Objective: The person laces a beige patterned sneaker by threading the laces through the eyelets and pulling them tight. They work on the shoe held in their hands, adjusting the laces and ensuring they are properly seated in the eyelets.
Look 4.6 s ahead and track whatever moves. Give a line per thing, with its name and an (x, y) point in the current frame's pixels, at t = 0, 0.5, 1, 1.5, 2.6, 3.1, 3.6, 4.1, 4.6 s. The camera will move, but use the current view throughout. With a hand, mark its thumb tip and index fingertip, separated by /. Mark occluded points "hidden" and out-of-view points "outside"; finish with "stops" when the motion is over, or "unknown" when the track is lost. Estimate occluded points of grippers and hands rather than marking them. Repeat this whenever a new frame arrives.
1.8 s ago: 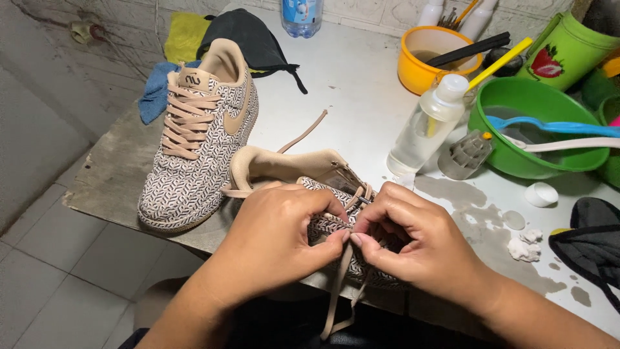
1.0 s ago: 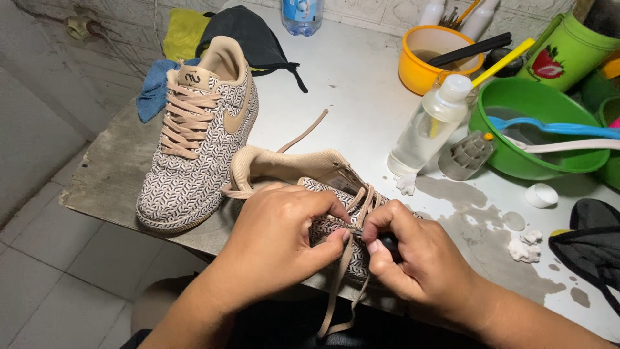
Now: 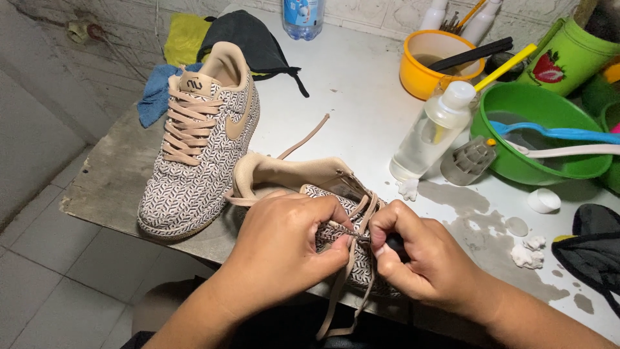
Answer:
beige patterned sneaker with gold lace tag: (329, 223) (330, 221) (331, 219) (333, 223) (332, 220) (337, 224) (360, 232) (333, 223) (329, 225)
beige shoelace: (343, 271) (339, 283) (350, 300) (352, 281) (350, 278) (347, 274) (347, 275) (341, 290) (347, 288)
small black screwdriver: (392, 241) (387, 244) (388, 242) (389, 239) (381, 242) (387, 240) (404, 219) (417, 203) (417, 203)
right hand: (380, 250)/(379, 244) (376, 252)/(376, 247) (352, 254)/(362, 250) (375, 247)/(378, 242) (370, 251)/(369, 246) (375, 247)/(372, 244) (414, 204)/(411, 200) (364, 256)/(354, 246) (362, 265)/(366, 244)

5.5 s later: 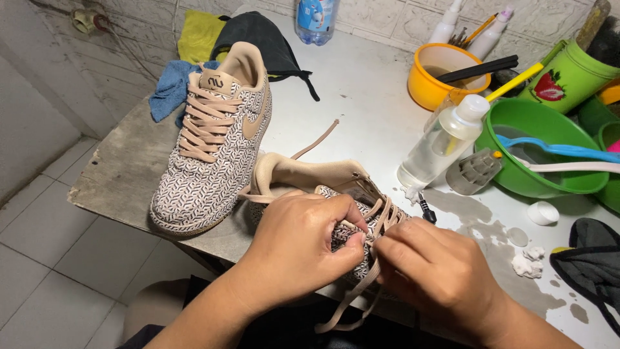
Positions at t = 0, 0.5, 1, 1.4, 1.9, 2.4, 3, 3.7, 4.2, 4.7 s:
beige patterned sneaker with gold lace tag: (344, 221) (346, 221) (348, 224) (347, 223) (351, 221) (349, 226) (354, 230) (367, 268) (371, 262) (375, 260)
beige shoelace: (361, 284) (354, 289) (361, 278) (363, 322) (350, 325) (354, 335) (365, 321) (353, 289) (357, 270) (377, 267)
left hand: (357, 240)/(357, 229) (359, 240)/(354, 229) (358, 236)/(358, 232) (357, 233)/(359, 227) (355, 238)/(353, 232) (356, 241)/(356, 230) (357, 253)/(358, 239) (335, 216)/(327, 227) (336, 214)/(333, 219) (365, 288)/(355, 271)
right hand: (378, 258)/(378, 243) (380, 258)/(377, 249) (403, 266)/(393, 258) (384, 256)/(389, 252) (371, 252)/(380, 254) (381, 259)/(385, 254) (380, 259)/(382, 253) (359, 255)/(347, 246) (386, 219)/(371, 204) (367, 241)/(365, 232)

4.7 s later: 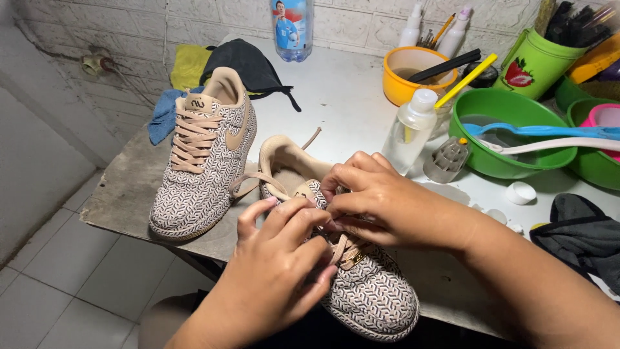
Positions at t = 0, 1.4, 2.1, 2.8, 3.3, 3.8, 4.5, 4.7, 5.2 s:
beige patterned sneaker with gold lace tag: (341, 242) (331, 244) (330, 244) (312, 246) (313, 250) (315, 241) (314, 234) (316, 233) (318, 229)
beige shoelace: (343, 248) (351, 180) (332, 202) (378, 189) hidden hidden (362, 242) stops
left hand: (333, 267)/(323, 254) (294, 248)/(298, 248) (301, 247)/(307, 251) (306, 195)/(322, 194) (321, 223)/(320, 222) (324, 216)/(320, 206) (310, 186)/(290, 183) (326, 184)/(310, 180) (315, 189)/(324, 188)
right hand: (332, 226)/(331, 219) (392, 141)/(386, 147) (359, 176)/(355, 171) (442, 152)/(451, 179) unknown

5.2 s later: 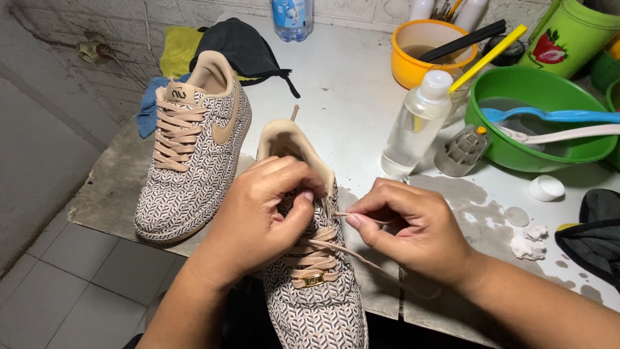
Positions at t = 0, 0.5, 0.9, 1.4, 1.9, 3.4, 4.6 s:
beige shoelace: (358, 257) (346, 254) (355, 260) (343, 258) (344, 259) (351, 267) (347, 260)
left hand: (306, 196)/(316, 194) (324, 211)/(311, 209) (325, 214)/(315, 209) (322, 215)/(314, 210) (323, 214)/(314, 211) (320, 211)/(315, 203) (326, 215)/(319, 206)
right hand: (351, 220)/(351, 217) (349, 226)/(349, 222) (343, 218)/(350, 224) (338, 220)/(344, 222) (338, 215)/(343, 222) (348, 220)/(349, 218) (351, 224)/(343, 212)

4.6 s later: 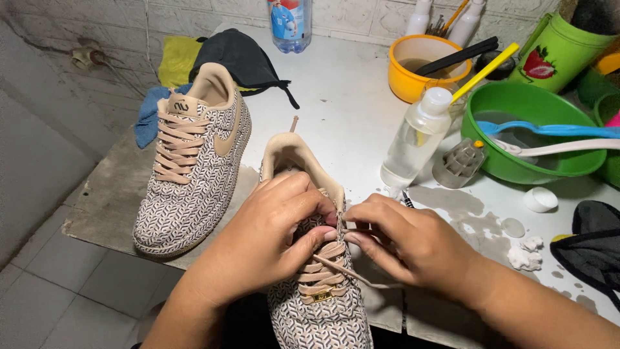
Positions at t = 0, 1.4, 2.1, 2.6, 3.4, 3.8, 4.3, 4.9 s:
beige patterned sneaker with gold lace tag: (316, 250) (319, 248) (326, 256) (326, 268) (326, 269) (325, 265) (322, 263) (320, 265)
beige shoelace: (354, 275) (380, 293) (366, 288) (384, 298) (414, 312) (372, 295) (369, 300) (364, 308)
small black screwdriver: (408, 201) (408, 201) (408, 201) (408, 201) (415, 200) (375, 226) (371, 231) (355, 238)
left hand: (333, 230)/(326, 220) (352, 231)/(348, 223) (335, 216)/(330, 208) (348, 230)/(322, 223) (341, 228)/(323, 227) (339, 225)/(323, 228) (336, 227)/(322, 229) (326, 234)/(322, 229)
right hand: (357, 238)/(349, 227) (365, 236)/(365, 241) (358, 241)/(355, 232) (362, 244)/(353, 234) (418, 211)/(429, 206) (365, 228)/(353, 217) (359, 234)/(350, 226) (349, 240)/(339, 232)

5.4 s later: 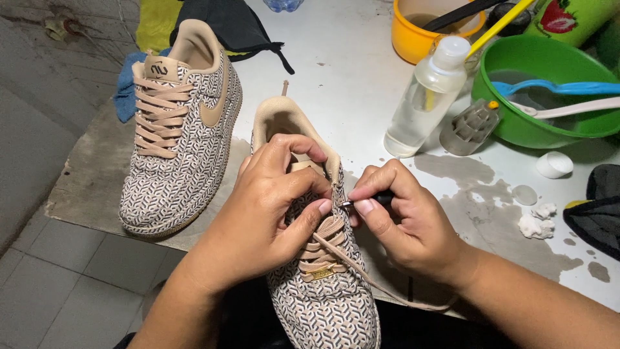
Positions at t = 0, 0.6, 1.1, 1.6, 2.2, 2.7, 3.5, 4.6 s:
right hand: (363, 203)/(357, 199) (370, 207)/(362, 201) (370, 203)/(361, 197) (355, 218)/(346, 207) (367, 203)/(361, 198) (350, 216)/(344, 213) (366, 205)/(361, 197) (363, 208)/(356, 201)

